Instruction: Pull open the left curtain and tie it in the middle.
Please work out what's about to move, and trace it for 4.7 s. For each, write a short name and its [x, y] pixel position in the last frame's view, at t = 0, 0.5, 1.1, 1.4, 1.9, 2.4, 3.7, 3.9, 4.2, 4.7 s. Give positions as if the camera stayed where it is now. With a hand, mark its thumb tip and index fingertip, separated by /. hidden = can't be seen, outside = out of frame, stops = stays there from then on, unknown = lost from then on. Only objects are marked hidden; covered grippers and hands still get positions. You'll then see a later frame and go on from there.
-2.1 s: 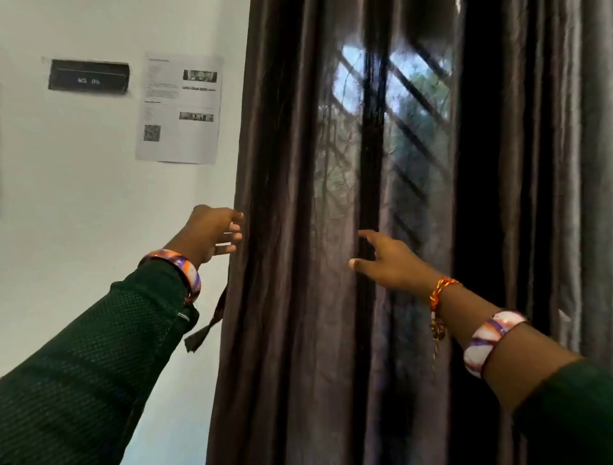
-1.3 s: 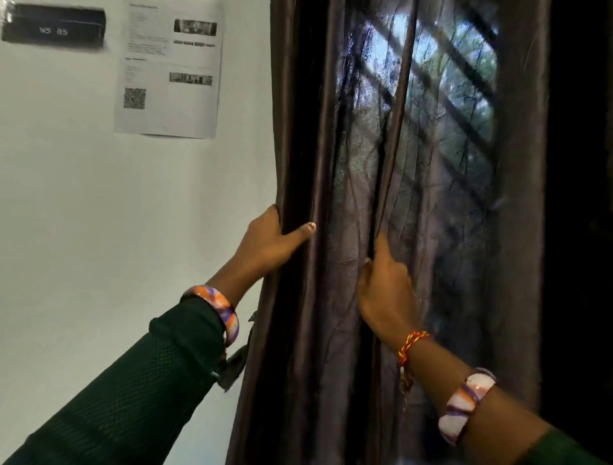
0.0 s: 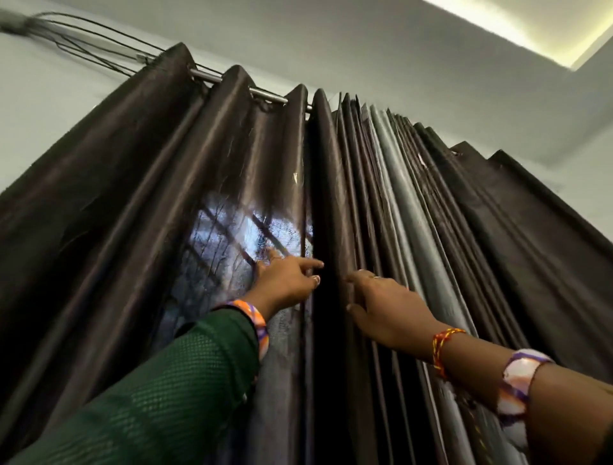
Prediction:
dark brown curtain: [192, 249] [204, 253] [20, 220] outside outside [37, 251] outside outside outside outside
left hand: [317, 275]/[319, 260] [186, 257]/[193, 241] outside outside outside [8, 229]/[21, 211] outside outside outside unknown
right hand: [347, 301]/[343, 278] [267, 281]/[307, 247] [24, 261]/[51, 198] outside outside [38, 237]/[81, 221] outside outside outside unknown

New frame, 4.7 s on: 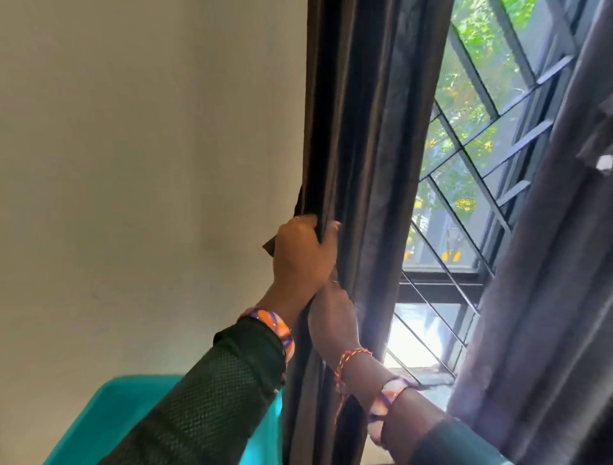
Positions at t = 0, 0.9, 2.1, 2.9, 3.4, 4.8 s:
dark brown curtain: [359, 211] [334, 225] [327, 204] [333, 214] [324, 207] [348, 195]
dark fabric curtain tie: [273, 242] [273, 242] [273, 242] [273, 242] [273, 242] [310, 153]
left hand: [338, 215]/[323, 225] [263, 217]/[261, 225] [285, 204]/[281, 221] [328, 227]/[317, 242] [319, 235]/[318, 233] [335, 183]/[342, 171]
right hand: [316, 292]/[319, 265] [367, 261]/[373, 245] [375, 251]/[374, 235] [317, 333]/[324, 273] [338, 213]/[355, 210] [355, 202]/[345, 196]

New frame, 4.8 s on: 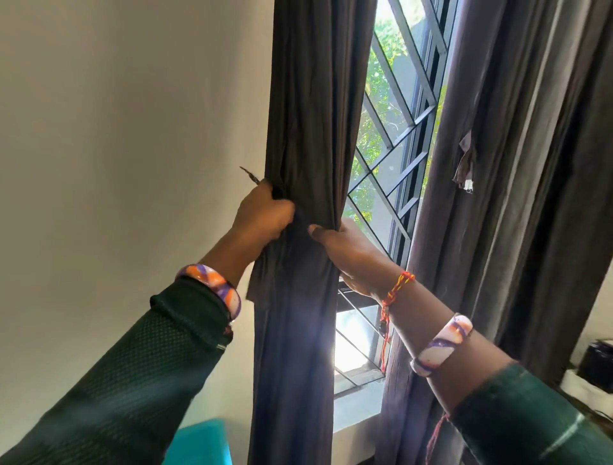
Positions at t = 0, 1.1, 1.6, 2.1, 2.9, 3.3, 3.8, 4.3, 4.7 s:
dark brown curtain: [305, 221] [334, 216] [344, 213] [317, 220] [308, 244] [290, 228] [302, 227] [289, 203] [304, 72]
dark fabric curtain tie: [255, 179] [281, 263] [302, 204] [252, 208] [317, 211] [301, 191] [325, 173] [320, 163] [387, 95]
left hand: [287, 209]/[290, 197] [335, 184]/[332, 203] [317, 226]/[310, 228] [266, 184]/[284, 190] [313, 173]/[324, 124] [267, 193]/[260, 181] [305, 169]/[331, 160] [299, 146]/[305, 143] [317, 118]/[306, 125]
right hand: [307, 226]/[296, 221] [342, 226]/[336, 199] [355, 197]/[357, 205] [352, 175]/[360, 194] [309, 187]/[328, 204] [339, 185]/[332, 181] [316, 153]/[330, 158] [303, 182]/[310, 176] [326, 141]/[335, 135]

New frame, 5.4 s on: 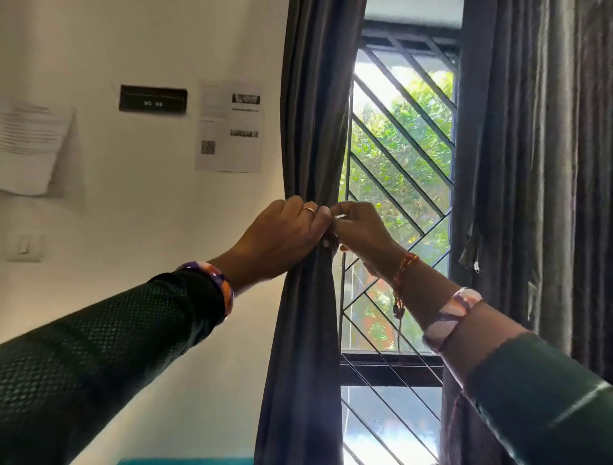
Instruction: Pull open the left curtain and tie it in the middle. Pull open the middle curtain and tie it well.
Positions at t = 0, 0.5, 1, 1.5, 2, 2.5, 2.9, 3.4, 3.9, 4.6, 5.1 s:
dark brown curtain: [311, 192] [319, 203] stops
dark fabric curtain tie: [332, 226] [325, 245] [315, 237] [314, 240] [313, 238] [311, 231] [314, 248] [314, 268] [334, 264] hidden hidden
dark brown curtain: [493, 221] [493, 221] [493, 221] [493, 221] [493, 221] [493, 221] [493, 221] [493, 221] [493, 221] [493, 221] [498, 162]
left hand: [316, 224]/[315, 210] [328, 238]/[327, 253] [322, 216]/[324, 235] [317, 227]/[317, 239] [304, 231]/[318, 244] [274, 210]/[279, 217] [270, 238]/[278, 239] [290, 257]/[288, 260] [354, 202]/[357, 213] [483, 181]/[475, 190] [493, 167]/[477, 152]
right hand: [327, 220]/[322, 225] [327, 237]/[329, 254] [315, 244]/[329, 247] [324, 249]/[335, 248] [298, 240]/[312, 234] [341, 233]/[347, 242] [351, 257]/[356, 283] [335, 273]/[341, 276] [407, 218]/[415, 216] [554, 211]/[578, 219] [533, 190]/[537, 181]

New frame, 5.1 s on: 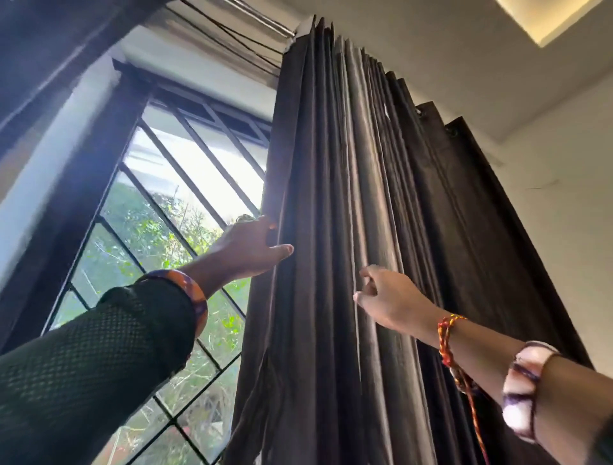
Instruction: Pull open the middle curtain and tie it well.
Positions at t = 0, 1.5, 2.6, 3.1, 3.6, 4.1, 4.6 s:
dark brown curtain: [306, 244] [317, 193] [317, 193] [317, 193] [301, 224] [229, 190] [151, 159]
light grey curtain: [375, 240] [452, 258] [495, 253] [444, 239] [428, 392] stops
left hand: [291, 247]/[273, 224] [383, 244]/[379, 229] [459, 249]/[464, 232] [407, 228]/[406, 222] [335, 187]/[318, 180] [238, 141]/[227, 136] [134, 88]/[122, 76]
right hand: [353, 289]/[358, 276] [408, 248]/[396, 231] [501, 239]/[490, 224] [426, 253]/[418, 248] [328, 188]/[326, 188] [230, 141]/[235, 130] [166, 125]/[163, 95]

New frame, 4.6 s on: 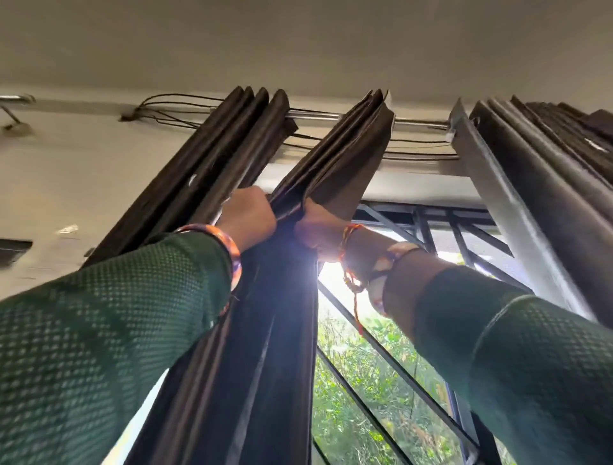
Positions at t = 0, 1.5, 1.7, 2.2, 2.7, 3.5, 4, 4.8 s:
dark brown curtain: [283, 273] outside outside outside outside hidden hidden hidden
left hand: [264, 213]/[255, 206] outside outside outside unknown
right hand: [292, 237]/[288, 210] outside outside unknown

